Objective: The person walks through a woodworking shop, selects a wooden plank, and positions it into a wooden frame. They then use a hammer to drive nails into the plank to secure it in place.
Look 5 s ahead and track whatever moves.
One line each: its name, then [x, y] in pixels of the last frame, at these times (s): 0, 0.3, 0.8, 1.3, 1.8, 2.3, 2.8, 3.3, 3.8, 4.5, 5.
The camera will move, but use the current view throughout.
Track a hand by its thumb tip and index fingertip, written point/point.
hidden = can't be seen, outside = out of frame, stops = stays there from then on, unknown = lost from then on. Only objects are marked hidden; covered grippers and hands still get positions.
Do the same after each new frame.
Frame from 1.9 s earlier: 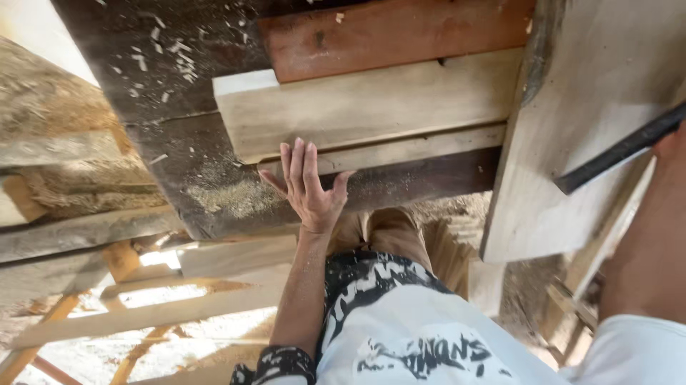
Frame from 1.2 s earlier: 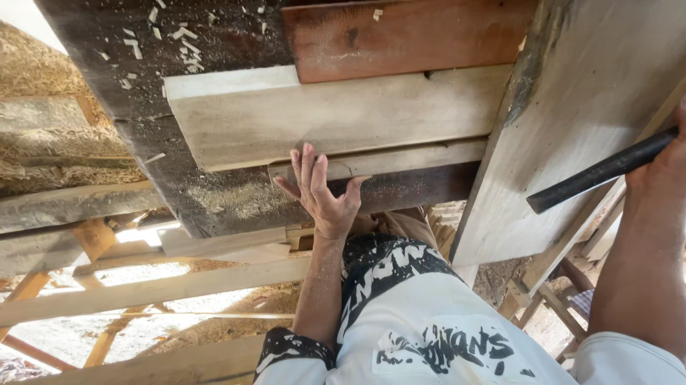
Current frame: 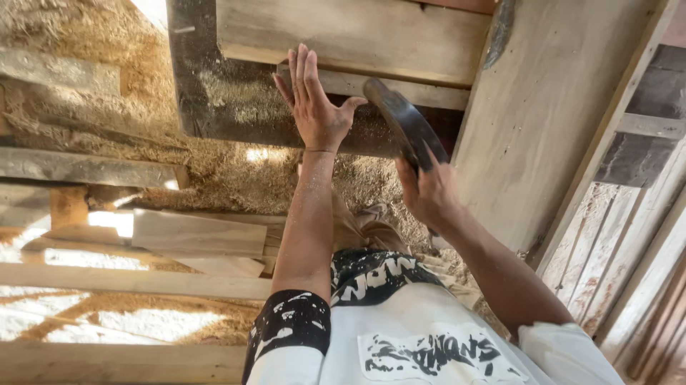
black claw hammer: [416, 150] [401, 120] [415, 135] [387, 130] [398, 125] [390, 141] [437, 299] outside outside outside outside
wide pale board with a long wooden rail: [552, 118] [552, 118] [552, 118] [552, 118] [552, 118] [552, 118] [552, 118] [552, 118] [550, 169] [579, 215] [542, 224]
left hand: [364, 98]/[310, 51] [364, 99]/[313, 53] [364, 96]/[313, 48] [370, 93]/[314, 46] [374, 83]/[316, 45] [369, 87]/[318, 42] [369, 92]/[344, 44] [363, 121]/[363, 78] [490, 242]/[519, 234] [488, 285]/[479, 281] [464, 266]/[463, 263]
right hand: [402, 156]/[404, 144] [392, 134]/[398, 119] [386, 138]/[396, 126] [377, 133]/[388, 125] [376, 131]/[384, 124] [374, 136]/[388, 133] [401, 275]/[409, 272] outside outside outside [455, 359]/[454, 342]

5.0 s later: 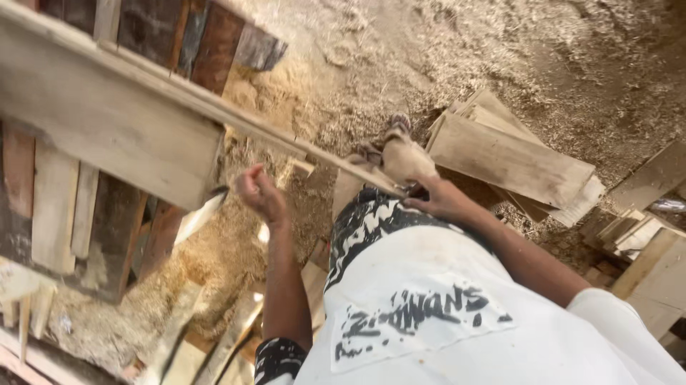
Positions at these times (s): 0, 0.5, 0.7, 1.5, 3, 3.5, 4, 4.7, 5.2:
wide pale board with a long wooden rail: [102, 118] [102, 118] [102, 118] [102, 118] [102, 118] [102, 118] [102, 118] [42, 92] [43, 40]
left hand: [260, 170]/[266, 166] [405, 205]/[414, 186] [409, 202]/[413, 179] [432, 217]/[431, 197] [363, 9]/[367, 18] outside outside [85, 33]/[82, 51] outside/[76, 6]
right hand: [410, 206]/[408, 189] [447, 198]/[439, 189] [451, 180]/[443, 172] [455, 179]/[448, 172] outside outside outside [63, 18]/[42, 34] outside

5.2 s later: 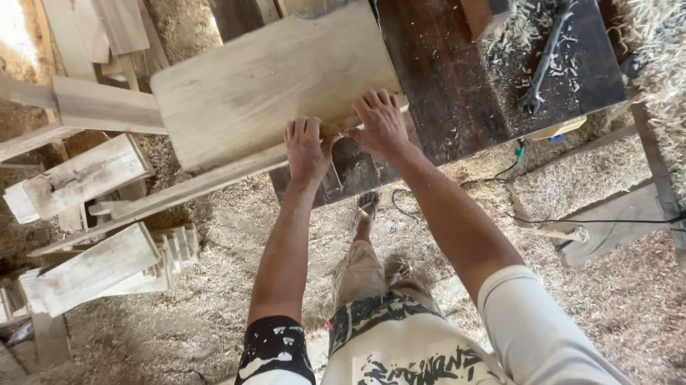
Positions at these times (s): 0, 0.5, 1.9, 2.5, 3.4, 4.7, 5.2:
wide pale board with a long wooden rail: [279, 88] [301, 143] [303, 145] [302, 148] [283, 103] [239, 18] outside
left hand: [336, 130]/[324, 120] [357, 193]/[347, 187] [260, 232]/[275, 227] [247, 218]/[262, 220] [324, 152]/[321, 141] [287, 36]/[282, 28] outside
right hand: [340, 130]/[350, 103] [369, 191]/[378, 173] [373, 188]/[378, 176] [369, 184]/[376, 174] [348, 136]/[352, 123] [310, 26]/[313, 8] outside

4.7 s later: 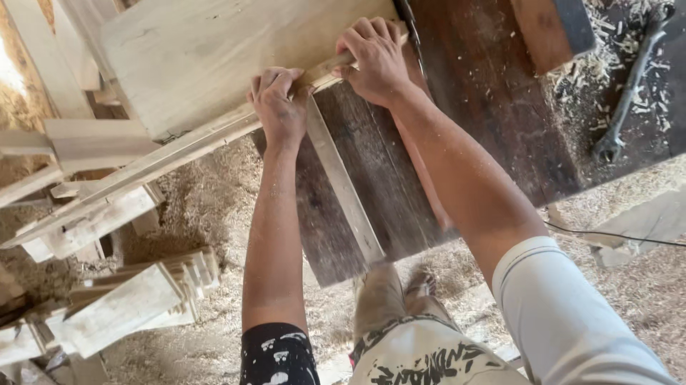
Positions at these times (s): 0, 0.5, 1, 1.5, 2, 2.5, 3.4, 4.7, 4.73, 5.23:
wide pale board with a long wooden rail: [247, 48] [201, 0] [219, 25] [279, 91] [268, 64] [225, 19] [203, 38] [242, 27] [248, 31] [233, 26]
left hand: [308, 77]/[303, 69] [284, 12]/[280, 9] [296, 46]/[290, 35] [343, 144]/[337, 136] [331, 114]/[321, 103] [295, 43]/[289, 31] [294, 43]/[285, 29] [300, 58]/[295, 44] [300, 59]/[296, 45] [293, 53]/[301, 42]
right hand: [334, 63]/[338, 43] [312, 9]/outside unknown

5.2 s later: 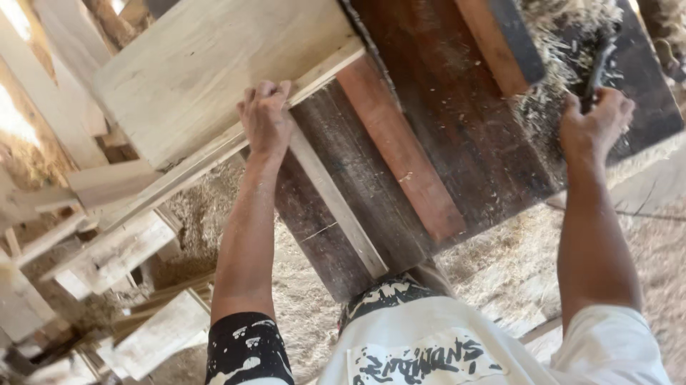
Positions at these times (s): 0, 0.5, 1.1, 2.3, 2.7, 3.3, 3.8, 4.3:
black claw hammer: hidden hidden outside outside outside [84, 278] [232, 308] [279, 270]
wide pale board with a long wooden rail: [225, 73] [197, 49] [215, 46] [246, 43] stops
left hand: [283, 96]/[289, 86] [269, 98]/[277, 86] [271, 83]/[282, 69] [10, 265]/[3, 268] unknown
right hand: [572, 101]/[597, 91] [599, 100]/[596, 98] [601, 95]/[601, 86] [377, 231]/[377, 229] [315, 268]/[318, 267] [197, 298]/[199, 292] [215, 311]/[222, 299] [271, 253]/[284, 256]

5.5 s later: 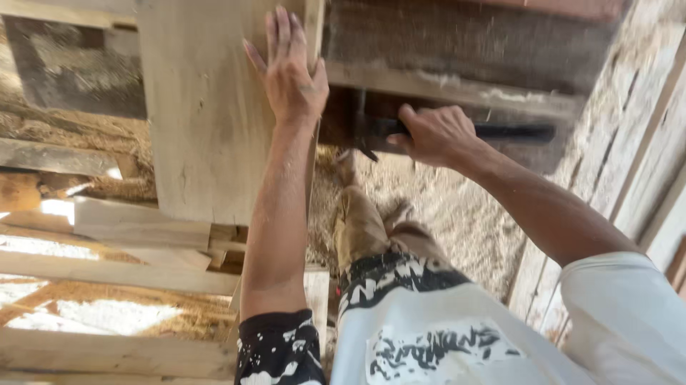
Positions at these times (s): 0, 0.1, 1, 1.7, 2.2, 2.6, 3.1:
black claw hammer: [439, 130] [418, 150] [414, 152] [387, 141] [474, 170] [594, 143] outside
wide pale board with a long wooden rail: [230, 75] [230, 75] [230, 75] [230, 75] [230, 75] [240, 74] [277, 99]
left hand: [319, 61]/[292, 15] [318, 57]/[290, 14] [322, 60]/[288, 13] [324, 55]/outside [325, 60]/outside [329, 52]/[311, 18] [377, 62]/[364, 37]
right hand: [386, 153]/[408, 148] [380, 152]/[403, 151] [374, 157]/[396, 152] [385, 130]/[384, 133] [466, 164]/[464, 166] [589, 134]/[573, 159] outside

